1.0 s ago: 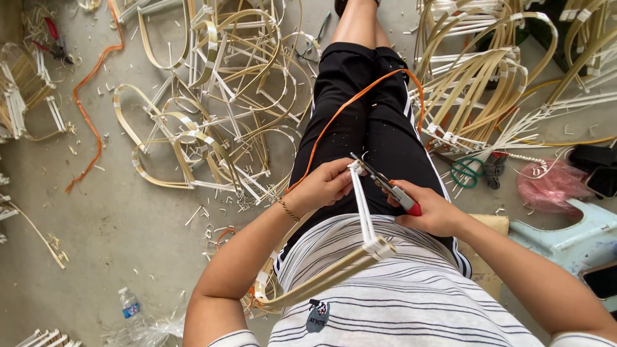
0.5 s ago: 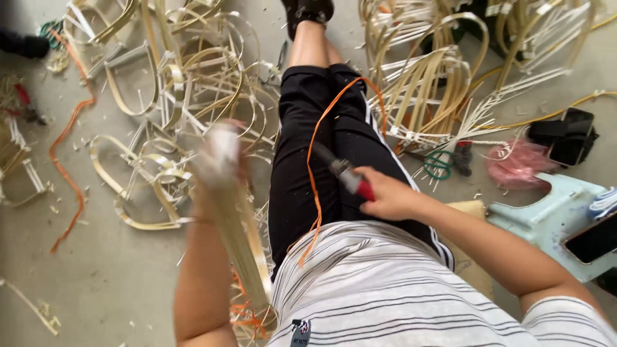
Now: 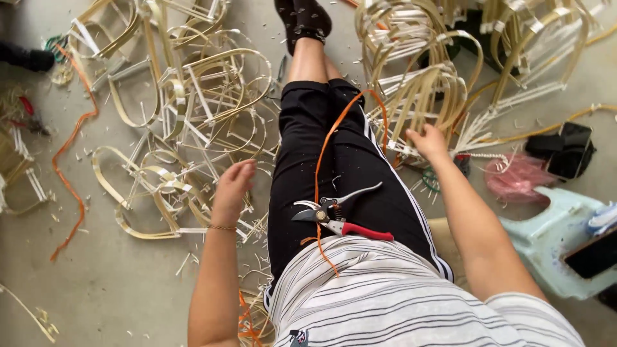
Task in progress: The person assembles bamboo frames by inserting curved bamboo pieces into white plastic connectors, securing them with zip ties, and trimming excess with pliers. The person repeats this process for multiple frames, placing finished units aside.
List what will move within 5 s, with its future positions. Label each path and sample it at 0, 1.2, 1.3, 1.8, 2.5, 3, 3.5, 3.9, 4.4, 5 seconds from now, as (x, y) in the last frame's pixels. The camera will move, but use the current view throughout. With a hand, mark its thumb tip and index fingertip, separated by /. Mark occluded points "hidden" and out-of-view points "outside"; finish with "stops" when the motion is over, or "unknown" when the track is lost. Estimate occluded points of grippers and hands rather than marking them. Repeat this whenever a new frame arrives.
U-shaped bamboo frame with white crossbars: (424, 104) (349, 144) (334, 157) (324, 176) (384, 128) (357, 133) (384, 135) (408, 150) (376, 152) (360, 181)
left hand: (247, 167)/(251, 161) (287, 170)/(295, 159) (281, 167)/(289, 157) (274, 156)/(274, 145) (327, 185)/(353, 173) (363, 190)/(379, 171) (335, 231)/(332, 225) (347, 254)/(341, 241) (320, 195)/(294, 150) (276, 158)/(270, 140)
right hand: (411, 127)/(425, 117) (389, 183)/(387, 149) (385, 193)/(382, 161) (375, 222)/(372, 188) (421, 134)/(410, 125) (377, 151)/(363, 151) (404, 146)/(394, 127) (400, 157)/(397, 126) (393, 163)/(388, 140) (396, 210)/(402, 182)

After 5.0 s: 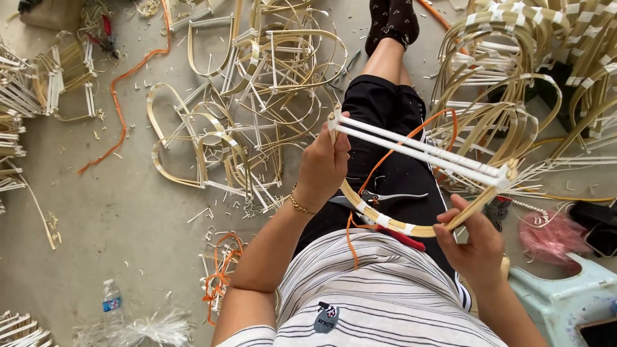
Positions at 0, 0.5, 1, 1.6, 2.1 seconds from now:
red-handled pruning shears: (381, 216) (381, 216) (369, 207) (376, 203) (447, 180)
U-shaped bamboo frame with white crossbars: (416, 181) (282, 165) (258, 167) (288, 193) (329, 254)
orange cord: (395, 147) (395, 147) (395, 147) (395, 147) (371, 128)
left hand: (346, 133)/(345, 115) (292, 96)/(303, 82) (313, 114)/(330, 105) (341, 134)/(357, 138) (342, 170)/(355, 167)
right hand: (438, 222)/(455, 197) (394, 220)/(398, 186) (391, 221)/(395, 188) (387, 221)/(395, 181) (437, 216)/(434, 198)

